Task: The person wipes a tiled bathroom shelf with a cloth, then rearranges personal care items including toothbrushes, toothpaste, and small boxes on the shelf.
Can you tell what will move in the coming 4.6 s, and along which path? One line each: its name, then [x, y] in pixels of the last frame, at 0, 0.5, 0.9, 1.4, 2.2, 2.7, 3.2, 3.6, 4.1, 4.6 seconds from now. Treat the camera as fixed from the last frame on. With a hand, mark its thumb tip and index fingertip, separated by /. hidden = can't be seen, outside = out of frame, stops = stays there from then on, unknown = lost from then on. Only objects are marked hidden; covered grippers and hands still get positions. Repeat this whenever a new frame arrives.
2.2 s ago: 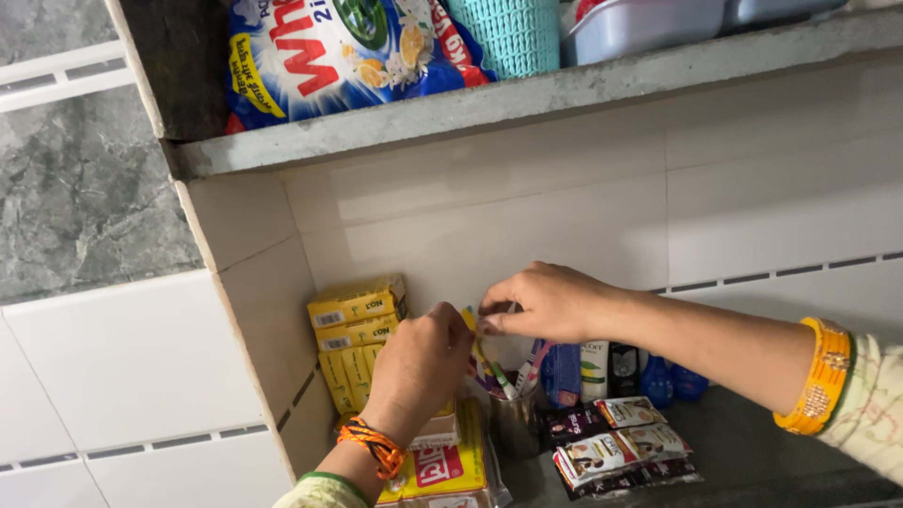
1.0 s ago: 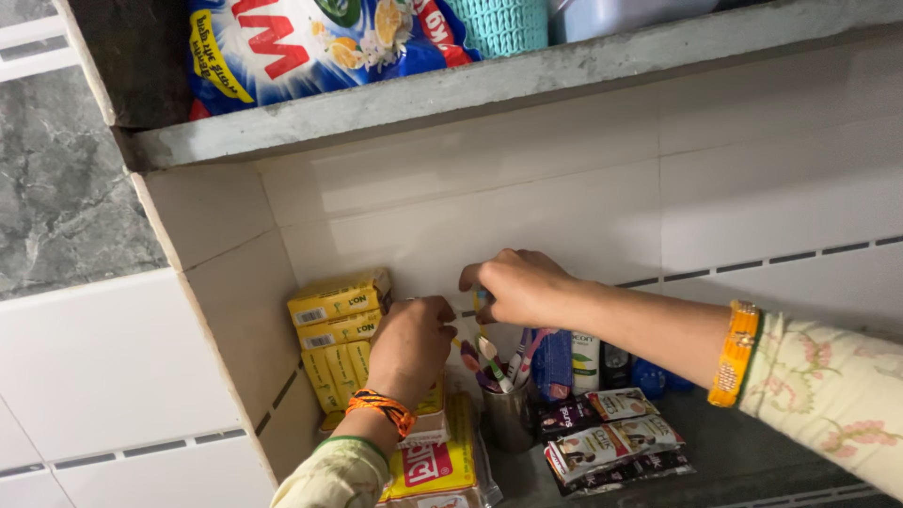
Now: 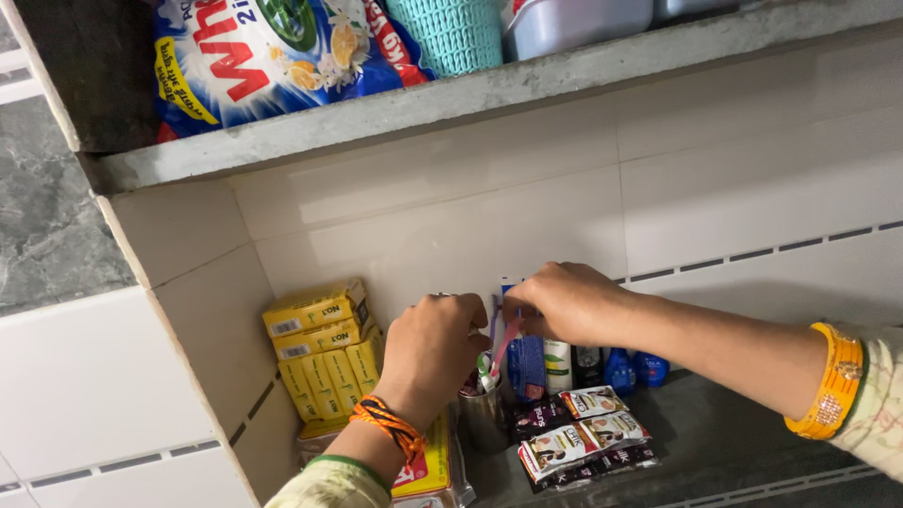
yellow toothbrush with green grip: [483, 373] [461, 374] [450, 350] [457, 351] [458, 339] stops
blue toothbrush packet: [525, 350] [525, 350] [525, 350] [525, 350] [525, 350] [525, 350] [540, 340] [542, 341] [550, 338] [558, 336]
left hand: [486, 343]/[479, 326] [444, 308]/[437, 311] [416, 329]/[408, 318] [410, 336]/[418, 330] [431, 291]/[432, 278] [517, 273]/[520, 272] [516, 307]/[508, 303] [516, 309]/[508, 299] [500, 286]/[496, 276] [494, 288]/[497, 278]
right hand: [525, 333]/[511, 321] [528, 330]/[502, 294] [439, 324]/[418, 302] [441, 317]/[431, 313] [511, 271]/[498, 260] [579, 291]/[572, 268] [563, 288]/[550, 275] [545, 287]/[532, 276] [553, 283]/[545, 279] [549, 295]/[542, 283]

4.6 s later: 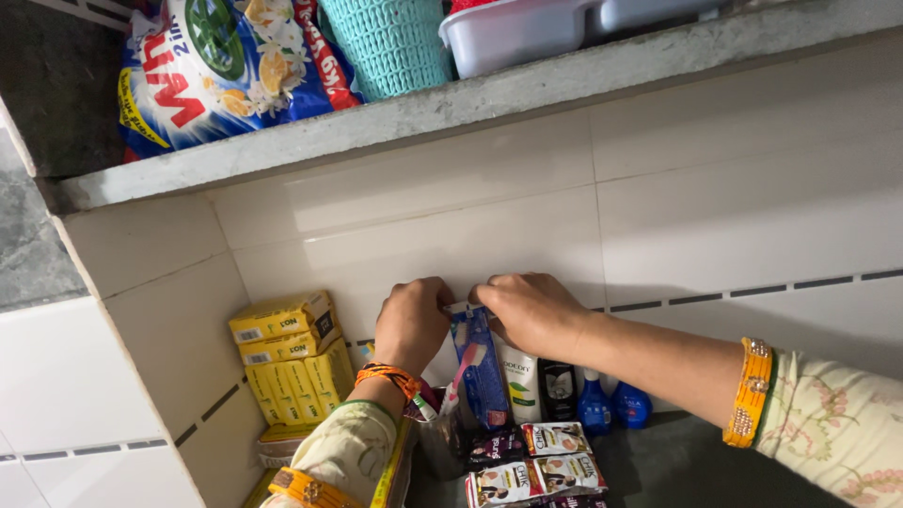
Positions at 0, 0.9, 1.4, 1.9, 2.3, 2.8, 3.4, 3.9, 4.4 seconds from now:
blue toothbrush packet: [480, 367] [469, 367] [467, 366] [468, 366] [498, 325] stops
left hand: [443, 309]/[449, 298] [432, 308]/[436, 304] [436, 307]/[440, 304] [442, 309]/[435, 303] [452, 297]/[436, 286] [505, 325]/[494, 312] [485, 327]/[490, 323] [492, 328]/[501, 326] [511, 335]/[514, 334]
right hand: [492, 321]/[487, 308] [481, 314]/[470, 302] [485, 316]/[472, 302] [488, 316]/[481, 303] [518, 322]/[518, 321] [532, 350]/[527, 346] [538, 338]/[531, 347] [536, 338]/[532, 342] [560, 328]/[561, 320]

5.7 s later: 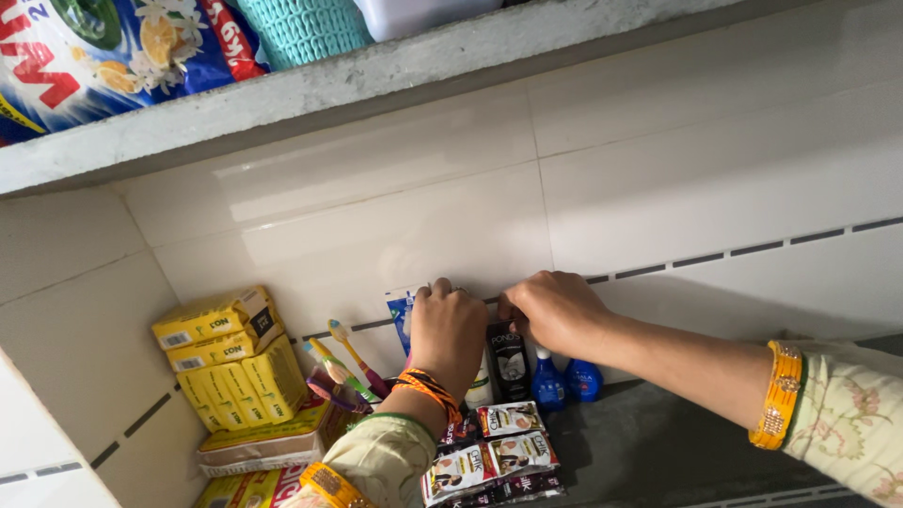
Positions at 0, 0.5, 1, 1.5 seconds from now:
left hand: [470, 319]/[468, 323] [465, 324]/[467, 325] [385, 263]/[393, 263] [413, 284]/[410, 285]
right hand: [524, 320]/[510, 317] [518, 328]/[510, 315] [482, 315]/[485, 304] [487, 297]/[479, 293]

